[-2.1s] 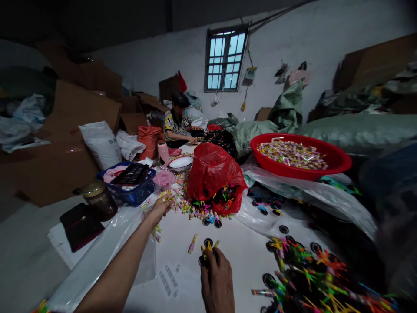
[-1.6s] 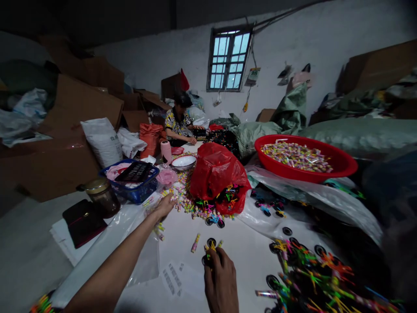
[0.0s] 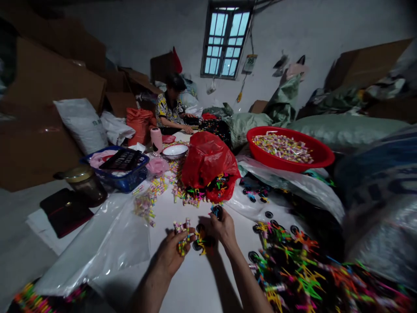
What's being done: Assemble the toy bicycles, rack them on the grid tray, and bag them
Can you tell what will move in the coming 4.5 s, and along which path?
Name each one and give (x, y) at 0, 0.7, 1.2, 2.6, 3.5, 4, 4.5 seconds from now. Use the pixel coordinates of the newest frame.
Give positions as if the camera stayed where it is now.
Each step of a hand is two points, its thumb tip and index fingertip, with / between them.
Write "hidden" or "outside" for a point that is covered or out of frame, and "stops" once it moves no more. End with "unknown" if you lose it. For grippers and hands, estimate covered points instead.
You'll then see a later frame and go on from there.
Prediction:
bunch of candy tubes: (184, 237) (191, 275) (186, 277) (179, 309) (167, 293) (178, 266) (186, 279)
blue toy bicycle: (216, 212) (217, 276) (215, 293) (209, 312) (332, 282) hidden hidden
yellow and green toy bicycle: (201, 245) (201, 245) (201, 245) (201, 245) (201, 245) (203, 243) (202, 286)
left hand: (189, 233)/(188, 229) (207, 277)/(199, 264) (202, 280)/(196, 270) outside/(195, 312) (189, 284)/(185, 286) (190, 261)/(186, 250) (202, 291)/(199, 270)
right hand: (210, 213)/(211, 211) (212, 270)/(215, 272) (213, 292)/(208, 297) (211, 305)/outside (300, 265)/(303, 260) (209, 253)/(207, 244) (206, 282)/(203, 276)

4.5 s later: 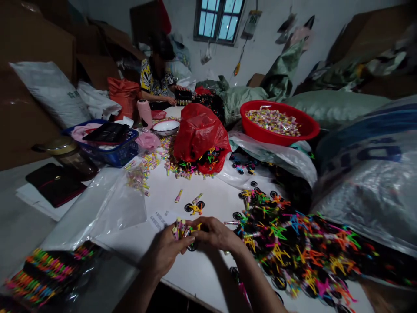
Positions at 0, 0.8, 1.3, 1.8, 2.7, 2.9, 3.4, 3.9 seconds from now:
bunch of candy tubes: (180, 230) (184, 236) (181, 241) (183, 253) (176, 240) (183, 237) (178, 244) (175, 249)
yellow and orange toy bicycle: (194, 208) (194, 208) (194, 208) (194, 208) (208, 217) (213, 216) (202, 238) (203, 251)
left hand: (194, 237)/(191, 224) (195, 237)/(195, 231) (195, 245)/(194, 238) (195, 250)/(192, 250) (182, 231)/(184, 228) (188, 231)/(191, 229) (191, 239)/(190, 238) (190, 243)/(188, 245)
right hand: (197, 230)/(194, 228) (204, 224)/(207, 235) (200, 233)/(202, 243) (194, 239)/(200, 249) (211, 228)/(203, 224) (214, 218)/(216, 219) (201, 229)/(202, 238) (202, 239)/(202, 245)

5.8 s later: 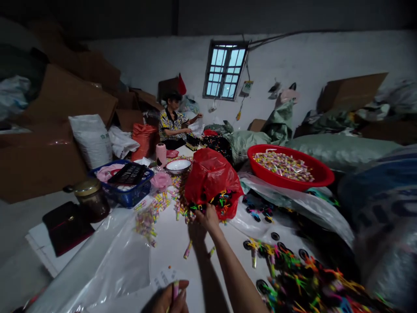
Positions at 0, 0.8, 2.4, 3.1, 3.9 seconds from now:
bunch of candy tubes: (176, 289) (176, 271) (186, 209) (188, 224) (193, 251)
green toy bicycle: (199, 207) (204, 210) (200, 216) (203, 215) (205, 265)
left hand: (185, 283)/(188, 284) (187, 263)/(186, 262) (194, 204)/(190, 208) unknown
right hand: (200, 211)/(204, 207) (203, 209)/(202, 210) (202, 213)/(205, 217) (204, 216)/(207, 217) (198, 272)/(202, 270)

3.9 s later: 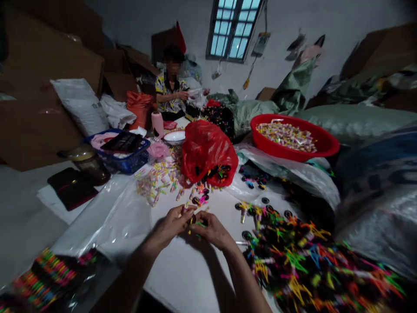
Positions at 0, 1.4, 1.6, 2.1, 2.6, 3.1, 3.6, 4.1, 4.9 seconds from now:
bunch of candy tubes: (185, 211) (179, 298) (180, 288) (183, 294) hidden hidden hidden hidden hidden
green toy bicycle: (196, 222) (202, 286) (206, 282) (199, 279) hidden hidden hidden hidden hidden
pink toy bicycle: (201, 199) (201, 199) (201, 199) (201, 199) (201, 199) (212, 204) (203, 243) (202, 263) hidden
small bunch of candy tubes: hidden hidden hidden hidden hidden (191, 193) (188, 252) (189, 273) (177, 226)
left hand: (194, 214)/(194, 213) (199, 292)/(198, 288) (202, 290)/(201, 286) (199, 285)/(200, 283) (179, 213)/(185, 215) (193, 197)/(196, 200) (193, 257)/(196, 251) (195, 274)/(192, 283) (187, 219)/(184, 219)
right hand: (189, 227)/(193, 225) (202, 279)/(207, 289) (207, 279)/(206, 288) (201, 275)/(203, 287) (223, 211)/(215, 202) (216, 204)/(214, 208) (207, 243)/(207, 252) (202, 260)/(205, 270) (201, 197)/(203, 192)

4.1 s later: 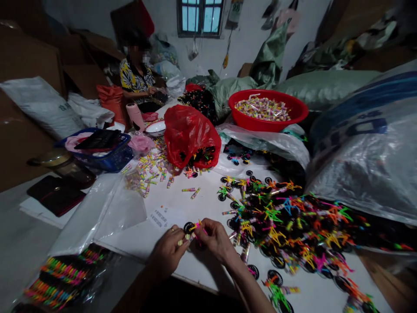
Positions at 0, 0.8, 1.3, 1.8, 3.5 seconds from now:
orange toy bicycle: (191, 173) (190, 171) (196, 192) (206, 230) hidden
small bunch of candy tubes: (184, 239) (169, 205) (179, 219) (192, 235) hidden
left hand: (189, 239)/(188, 246) (177, 197)/(176, 199) unknown
right hand: (192, 226)/(197, 234) (190, 178)/(192, 173) (212, 212)/(211, 207) (209, 226)/(210, 234) (191, 113)/(193, 105)

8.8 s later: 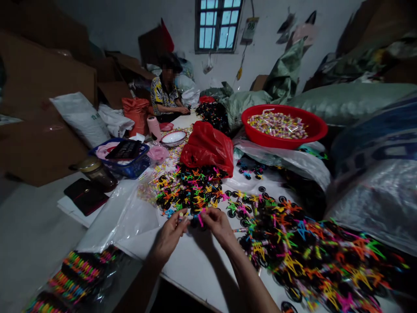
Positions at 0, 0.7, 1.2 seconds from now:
pink toy bicycle: (199, 218) (209, 236) (206, 250)
small bunch of candy tubes: (184, 217) (197, 239) (194, 255)
left hand: (187, 217)/(188, 213) (198, 240)/(196, 236) (203, 253)/(200, 253)
right hand: (200, 212)/(203, 220) (207, 232)/(209, 241) (206, 246)/(208, 254)

